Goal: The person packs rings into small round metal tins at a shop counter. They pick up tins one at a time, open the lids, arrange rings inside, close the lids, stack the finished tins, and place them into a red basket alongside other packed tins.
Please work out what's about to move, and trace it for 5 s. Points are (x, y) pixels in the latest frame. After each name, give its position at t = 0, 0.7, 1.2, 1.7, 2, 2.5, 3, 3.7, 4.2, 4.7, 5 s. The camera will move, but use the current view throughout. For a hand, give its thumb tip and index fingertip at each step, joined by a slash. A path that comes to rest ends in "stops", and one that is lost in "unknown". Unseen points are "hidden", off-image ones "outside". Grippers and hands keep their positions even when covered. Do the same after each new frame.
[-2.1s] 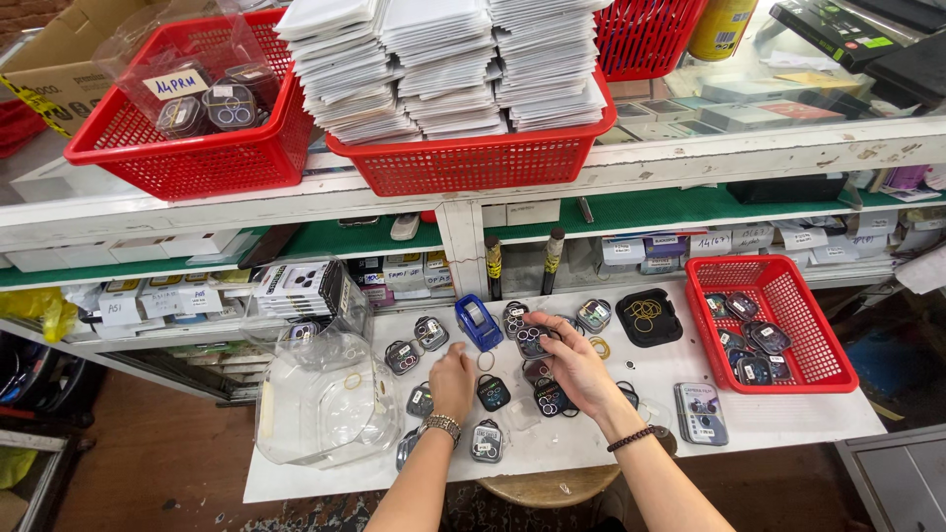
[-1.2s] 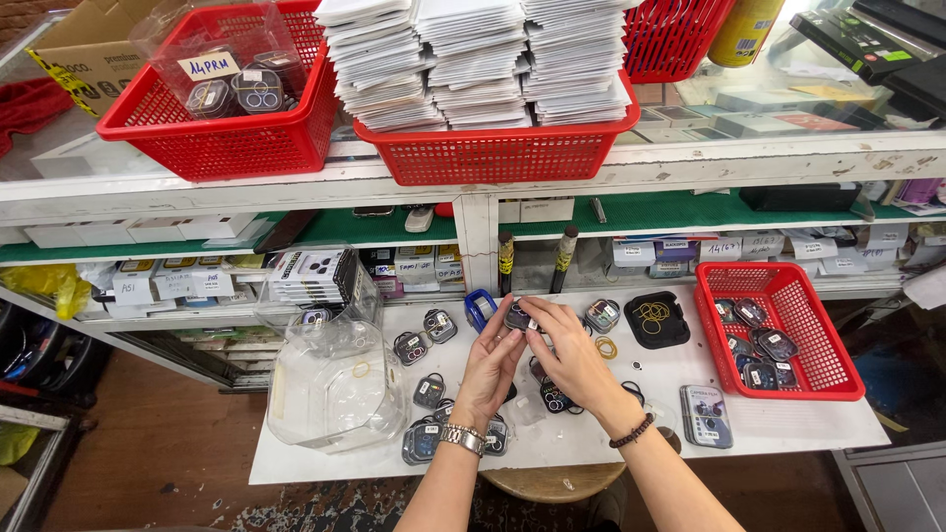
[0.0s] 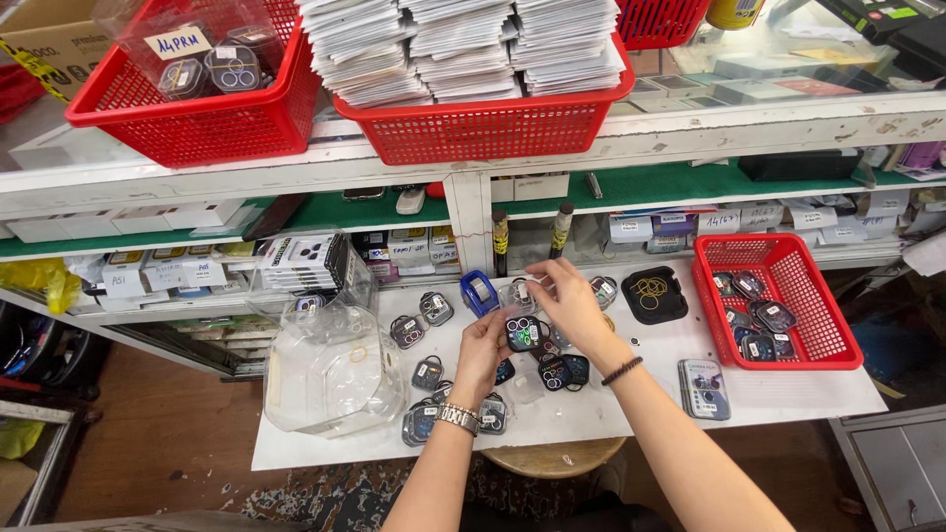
small lens-ring tin: (522, 334) (504, 348) (507, 348) (509, 350) (512, 350) (512, 344) (512, 348) (512, 346) (516, 349) (526, 351) (511, 335)
clear tin lid with white label: hidden (493, 313) (493, 313) (493, 313) (493, 313) (493, 313) (493, 313) (493, 313) (493, 313) (520, 309) (511, 332)
black insert card with lens rings: (554, 374) (554, 374) (554, 374) (555, 374) (514, 346) (511, 343) hidden hidden hidden hidden hidden
black insert card with lens rings: hidden hidden hidden hidden hidden (554, 375) (514, 347) (512, 345) hidden hidden hidden
black insert card with lens rings: hidden hidden hidden hidden hidden hidden (557, 377) (555, 376) (515, 349) (525, 351) (510, 337)
left hand: (506, 305)/(522, 300) (480, 327)/(495, 319) (482, 328)/(496, 319) (483, 326)/(498, 320) (492, 327)/(507, 318) (485, 323)/(499, 314) (487, 326)/(503, 319) (486, 323)/(498, 317) (491, 329)/(506, 321) (502, 333)/(518, 324) (493, 327)/(503, 311)
right hand: (530, 286)/(530, 276) (558, 372)/(557, 362) (551, 371)/(555, 364) (553, 364)/(556, 354) (521, 351)/(521, 345) (551, 371)/(561, 363) (534, 341)/(539, 340) (562, 377)/(566, 366) (525, 341)/(530, 338) (524, 312)/(520, 307) (529, 342)/(524, 331)

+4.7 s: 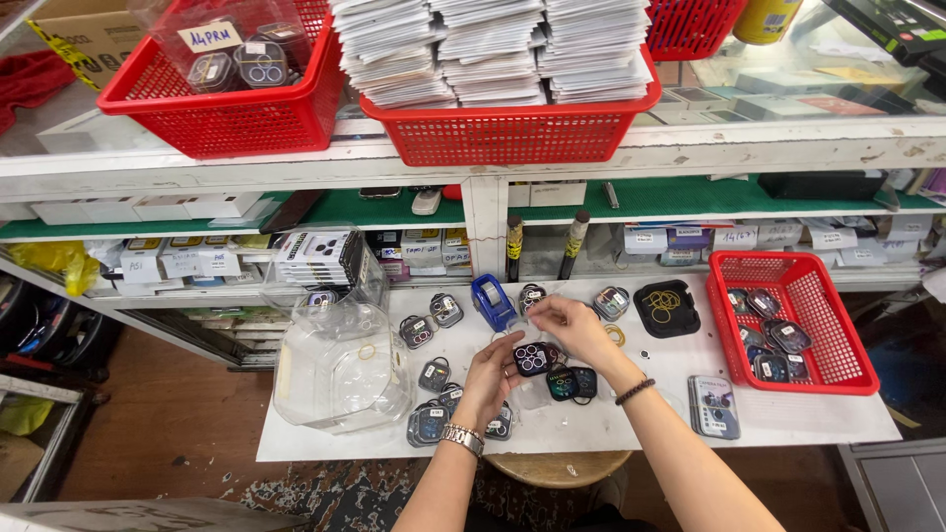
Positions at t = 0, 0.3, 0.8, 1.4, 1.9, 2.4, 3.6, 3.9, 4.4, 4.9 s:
small lens-ring tin: (532, 358) (518, 341) (521, 343) (485, 338) (455, 343) (485, 328) (485, 323) (492, 329) (495, 324) (468, 315)
clear tin lid with white label: (529, 315) (519, 338) (521, 342) (485, 336) (455, 341) (484, 325) (484, 320) (491, 326) (495, 322) (467, 312)
black insert card with lens rings: (532, 358) (518, 342) (521, 345) (485, 339) (456, 344) (484, 327) (484, 323) (491, 329) (495, 325) (467, 316)
left hand: (509, 338)/(526, 330) (501, 332)/(511, 316) (518, 349)/(511, 314) (485, 324)/(487, 317) (453, 331)/(452, 325) (486, 308)/(495, 307) (487, 304)/(489, 303) (498, 319)/(502, 314) (501, 316)/(504, 310) (484, 302)/(476, 299)
right hand: (532, 319)/(529, 313) (537, 349)/(532, 337) (533, 339)/(526, 334) (577, 322)/(578, 311) (516, 319)/(512, 320) (496, 307)/(515, 306) (510, 318)/(514, 328) (519, 332)/(524, 329) (510, 334)/(517, 312) (506, 312)/(503, 301)

